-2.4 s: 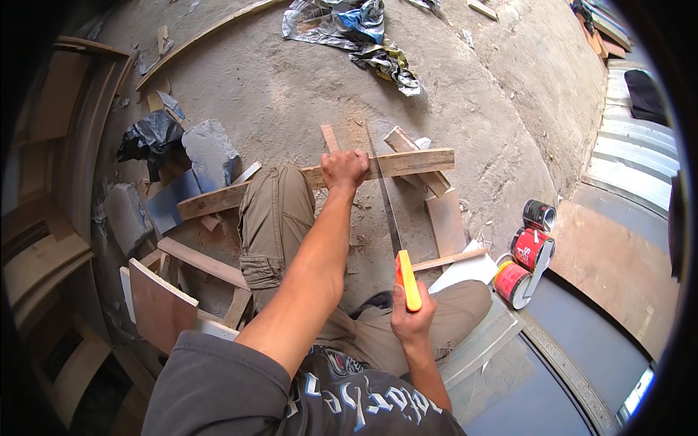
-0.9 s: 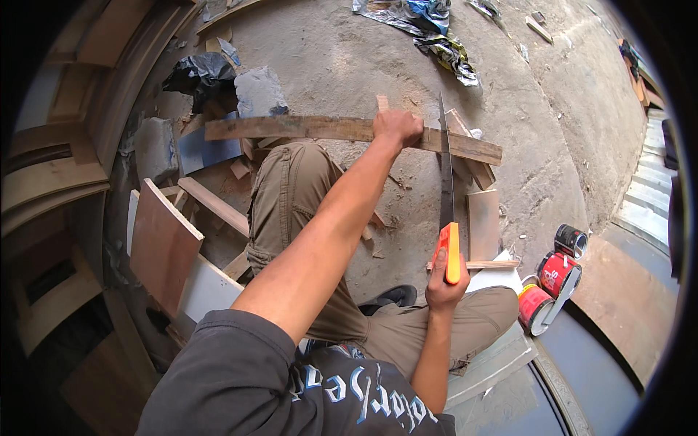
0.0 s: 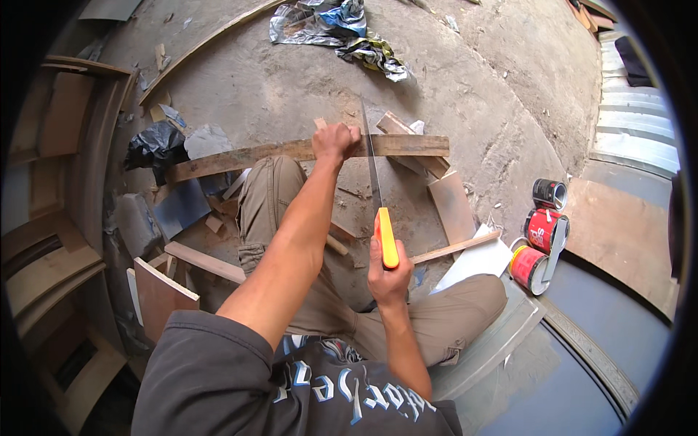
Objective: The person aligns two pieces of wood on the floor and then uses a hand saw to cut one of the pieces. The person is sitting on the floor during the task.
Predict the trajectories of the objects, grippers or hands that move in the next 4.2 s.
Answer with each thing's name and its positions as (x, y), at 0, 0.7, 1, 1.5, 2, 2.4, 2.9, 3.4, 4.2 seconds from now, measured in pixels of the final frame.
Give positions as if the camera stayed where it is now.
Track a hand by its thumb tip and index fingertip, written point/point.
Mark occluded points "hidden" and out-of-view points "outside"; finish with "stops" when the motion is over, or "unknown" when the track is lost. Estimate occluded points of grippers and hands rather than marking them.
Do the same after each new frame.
hand saw with yellow-orange handle: (378, 204) (384, 210) (383, 218) (384, 206) (382, 183) (380, 171) (381, 217) (388, 232) (382, 235)
right hand: (374, 241)/(381, 253) (379, 247)/(386, 258) (375, 254)/(382, 266) (381, 236)/(385, 248) (378, 223)/(382, 236) (377, 212)/(380, 227) (379, 250)/(382, 259) (381, 257)/(385, 267) (375, 253)/(380, 264)

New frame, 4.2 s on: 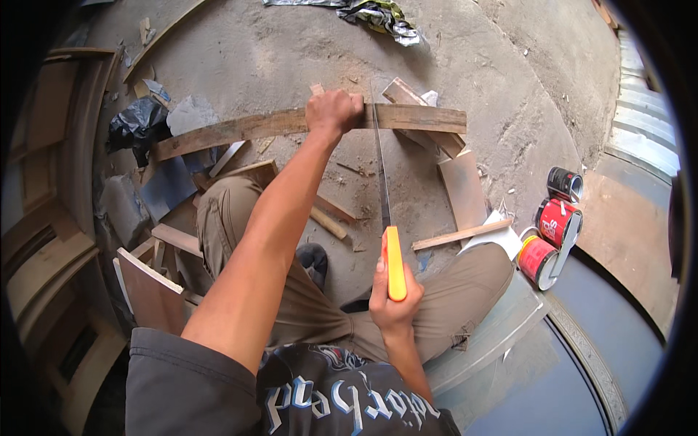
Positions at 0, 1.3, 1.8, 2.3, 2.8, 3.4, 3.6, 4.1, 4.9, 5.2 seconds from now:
hand saw with yellow-orange handle: (387, 221) (378, 166) (385, 160) (386, 169) (387, 212) (383, 148) (389, 217) (386, 209) (427, 175) (428, 178)
right hand: (378, 243)/(383, 255) (366, 204)/(368, 214) (378, 203)/(381, 219) (379, 222)/(381, 239) (381, 255)/(381, 267) (377, 202)/(377, 214) (382, 260)/(380, 261) (379, 246)/(377, 253) (390, 224)/(390, 228) (404, 221)/(408, 229)

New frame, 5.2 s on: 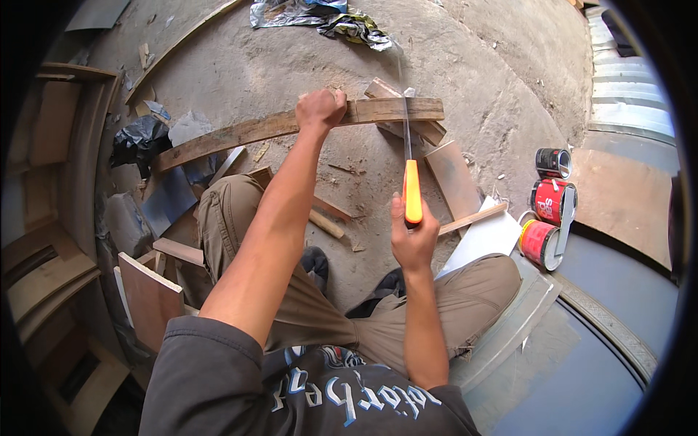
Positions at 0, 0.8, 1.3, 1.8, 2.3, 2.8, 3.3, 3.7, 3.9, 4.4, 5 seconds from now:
hand saw with yellow-orange handle: (409, 156) (386, 177) (379, 201) (378, 195) (372, 192) (379, 192) (376, 205) (365, 144) (357, 134) (373, 155) (366, 135)
right hand: (392, 199)/(398, 209) (383, 226)/(386, 233) (371, 244)/(378, 251) (364, 247)/(376, 257) (368, 237)/(375, 246) (376, 236)/(382, 244) (373, 231)/(374, 238) (364, 188)/(365, 193) (357, 183)/(359, 195) (366, 197)/(370, 214) (363, 180)/(367, 199)

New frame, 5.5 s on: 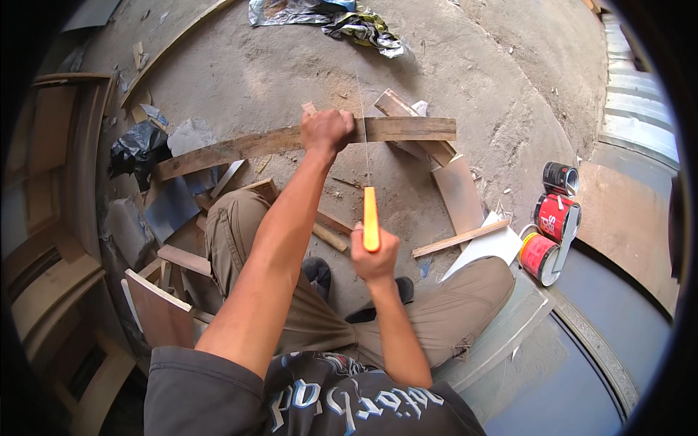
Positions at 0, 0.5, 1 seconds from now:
right hand: (359, 219)/(361, 231) (372, 228)/(376, 247) (369, 247)/(370, 261)

